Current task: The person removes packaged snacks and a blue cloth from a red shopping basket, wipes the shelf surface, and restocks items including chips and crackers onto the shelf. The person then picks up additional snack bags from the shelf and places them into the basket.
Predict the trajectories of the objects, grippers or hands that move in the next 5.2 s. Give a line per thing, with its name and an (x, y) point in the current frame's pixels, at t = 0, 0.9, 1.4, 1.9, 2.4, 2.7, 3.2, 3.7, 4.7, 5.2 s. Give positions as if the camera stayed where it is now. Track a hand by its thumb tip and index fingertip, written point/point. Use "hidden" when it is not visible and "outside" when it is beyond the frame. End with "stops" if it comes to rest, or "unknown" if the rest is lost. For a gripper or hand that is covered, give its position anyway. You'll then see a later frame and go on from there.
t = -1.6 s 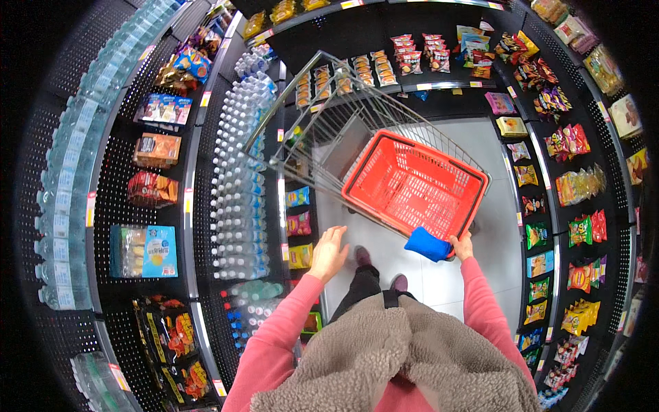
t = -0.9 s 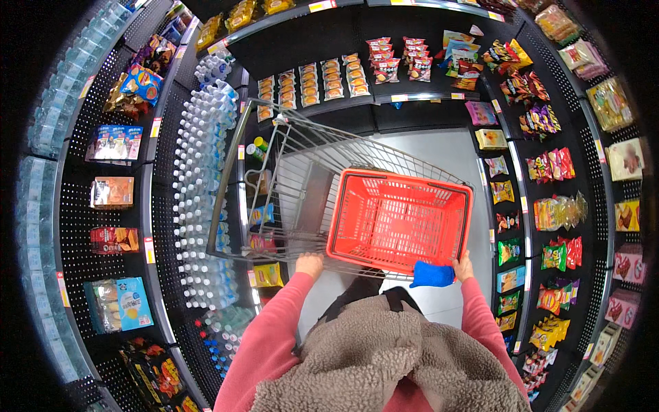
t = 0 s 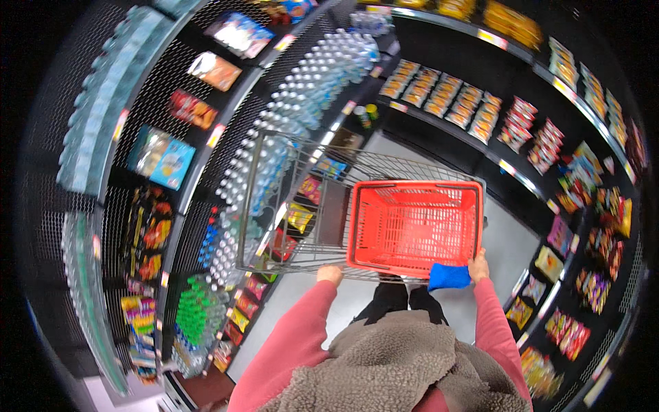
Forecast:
metal shopping cart: (355, 214) (323, 250) (316, 244) (317, 236) stops
red shopping basket: (415, 228) (363, 216) (349, 201) (345, 193) (345, 193) (348, 196) (351, 197) (349, 194) stops
blue cloth: (449, 276) (449, 276) (449, 276) (449, 276) (449, 276) (449, 276) (449, 276) (449, 276) (373, 182) (320, 170)
left hand: (339, 274)/(338, 273) (350, 308)/(345, 306) (357, 298)/(352, 296) (359, 291)/(341, 288) (371, 258)/(362, 270) (367, 249)/(364, 265) (370, 251)/(365, 271) (371, 244)/(374, 254) (357, 174)/(358, 181) (313, 179)/(311, 184)
right hand: (471, 256)/(479, 248) (426, 202)/(427, 190) (407, 174)/(405, 162) (397, 174)/(397, 162) (380, 164)/(383, 150) (380, 163)/(382, 151) (387, 159)/(387, 149) (382, 156)/(385, 149) (386, 148)/(388, 148) (412, 137)/(413, 136)

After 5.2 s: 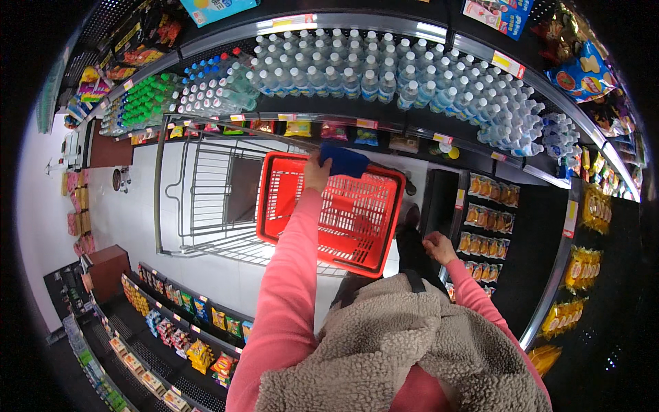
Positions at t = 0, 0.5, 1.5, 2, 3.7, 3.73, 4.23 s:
metal shopping cart: (270, 198) (270, 198) (278, 200) (276, 200) (250, 196) (250, 197) (253, 191)
red shopping basket: (332, 211) (332, 211) (323, 210) (322, 208) (303, 199) stops
blue cloth: (343, 161) (319, 148) stops
left hand: (330, 156)/(324, 153) (326, 160)/(311, 154) (384, 207)/(369, 205) (383, 205)/(370, 205) (371, 198)/(357, 199) (371, 199)/(357, 199) (364, 198)/(356, 199)
right hand: (422, 241)/(425, 239) (421, 248)/(423, 247) (451, 239)/(453, 237) (457, 239)/(459, 234) (508, 79)/(512, 62) (507, 79)/(512, 63) (581, 84)/(580, 65)

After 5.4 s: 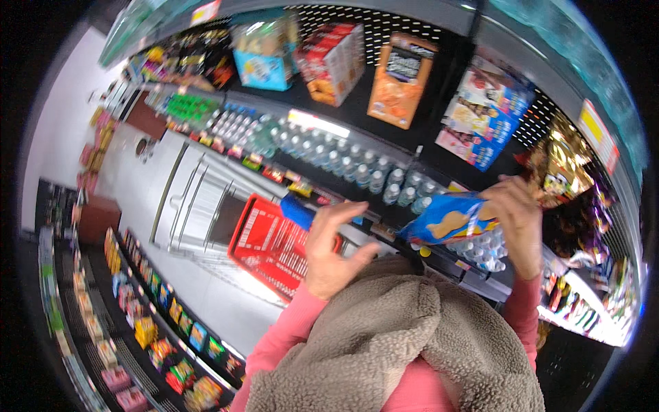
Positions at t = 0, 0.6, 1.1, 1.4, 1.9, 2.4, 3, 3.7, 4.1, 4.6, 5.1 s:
blue Lay's chip bag: (451, 218) (299, 253) (285, 271) (298, 280) (296, 279) (299, 272) (297, 282) stops
gold snack bag: (556, 175) (556, 175) (556, 175) (556, 175) (556, 175) (548, 179) (540, 181) (269, 236) (267, 257) (294, 261) (303, 258)
left hand: (373, 240)/(358, 210) (292, 259)/(287, 261) (280, 278)/(280, 281) (293, 282)/(292, 284) (293, 275)/(290, 278) (292, 264)/(288, 266) (321, 217)/(320, 218) (278, 239)/(274, 244) (268, 264)/(269, 272) (294, 267)/(293, 272) (306, 265)/(285, 257)
right hand: (490, 206)/(488, 199) (315, 240)/(304, 236) (374, 221)/(370, 218) (400, 218)/(397, 215) (462, 200)/(461, 193) (579, 178)/(583, 159) (576, 188)/(578, 185) (303, 222)/(291, 215) (358, 215)/(352, 209) (417, 222)/(414, 216) (471, 196)/(469, 186)

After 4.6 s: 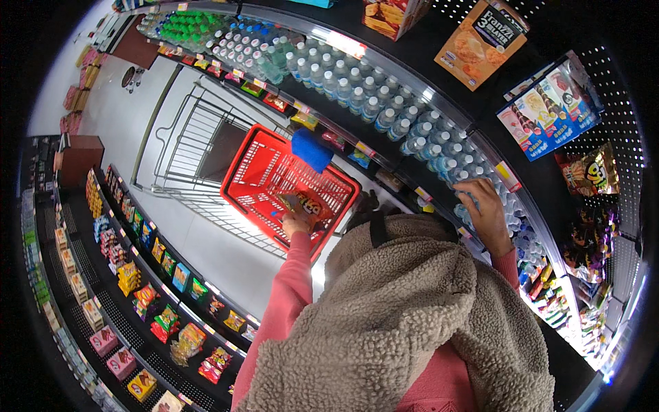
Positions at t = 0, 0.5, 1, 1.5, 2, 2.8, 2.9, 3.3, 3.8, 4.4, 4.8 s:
gold snack bag: (590, 172) (590, 172) (576, 172) (583, 187) (469, 198) (280, 191) (284, 192) (305, 190) (306, 194) (301, 192) (318, 190)
left hand: (296, 210)/(293, 215) (307, 208)/(285, 197) (288, 196)/(282, 206) (313, 171)/(314, 182) (446, 222)/(440, 178) (272, 200)/(272, 209) (277, 199)/(278, 207) (302, 190)/(299, 196) (312, 184)/(305, 192) (283, 185)/(278, 191) (295, 166)/(296, 174)
right hand: (462, 194)/(458, 187) (524, 186)/(524, 176) (604, 175)/(609, 171) (611, 199)/(616, 195) (515, 194)/(515, 189) (414, 172)/(408, 166) (428, 178)/(424, 172) (454, 198)/(450, 193) (485, 203)/(485, 194) (598, 267)/(605, 253) (597, 274)/(600, 266)

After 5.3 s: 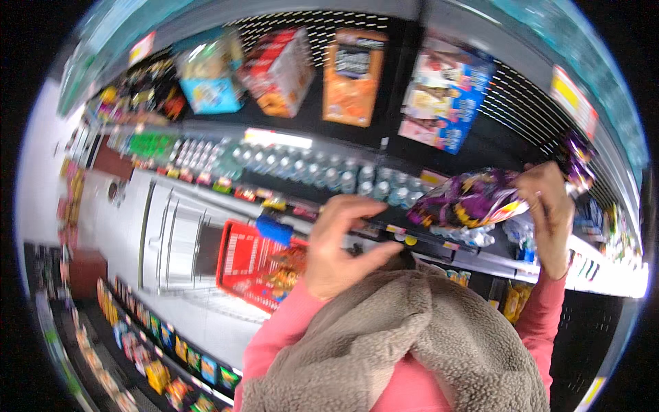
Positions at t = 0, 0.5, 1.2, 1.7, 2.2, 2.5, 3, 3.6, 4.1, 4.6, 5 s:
purple Lay's chip bag: (472, 200) (290, 245) (221, 275) (247, 280) (253, 277) stops
purple Lay's chip bag: (577, 165) (577, 165) (577, 165) (577, 165) (577, 165) (577, 165) (557, 178) (559, 187) (493, 192) (293, 243) (187, 269)
left hand: (387, 243)/(371, 210) (284, 245)/(278, 244) (224, 286)/(225, 290) (248, 288)/(249, 291) (256, 291)/(251, 290) (250, 271)/(248, 271) (272, 227)/(270, 224) (285, 219)/(284, 216) (374, 224)/(360, 190) (305, 244)/(295, 242) (210, 270)/(213, 281)
right hand: (522, 191)/(522, 185) (301, 227)/(288, 225) (380, 220)/(375, 217) (391, 228)/(387, 225) (397, 232)/(393, 228) (426, 211)/(421, 205) (578, 173)/(581, 157) (583, 182)/(584, 174) (540, 180)/(542, 176) (317, 226)/(307, 225) (319, 223)/(310, 220)

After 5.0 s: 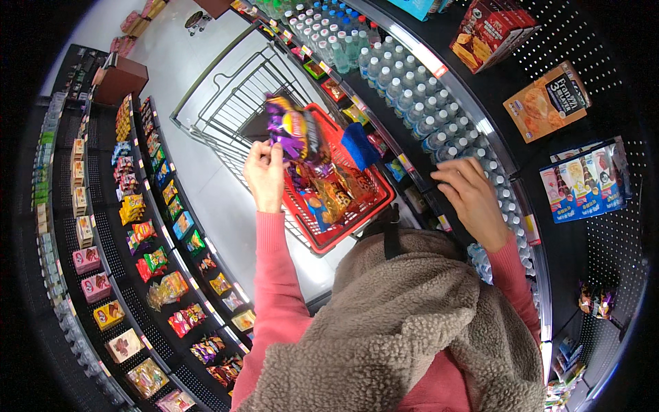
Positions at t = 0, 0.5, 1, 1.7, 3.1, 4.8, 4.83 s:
purple Lay's chip bag: (293, 132) (303, 147) (315, 157) (359, 168) (359, 168) hidden hidden
purple Lay's chip bag: (596, 301) (596, 301) (596, 301) (596, 301) (586, 303) (315, 147) (315, 149)
left hand: (279, 143)/(275, 156) (291, 160)/(289, 164) (309, 171)/(304, 175) (314, 148)/(309, 146) (434, 155)/(437, 143) (307, 149)/(305, 154) (309, 150)/(307, 155)
right hand: (445, 187)/(441, 177) (480, 223)/(479, 216) (481, 242)/(481, 234) (552, 270)/(557, 261) (604, 320)/(607, 317) (468, 224)/(466, 217) (467, 225)/(466, 218)

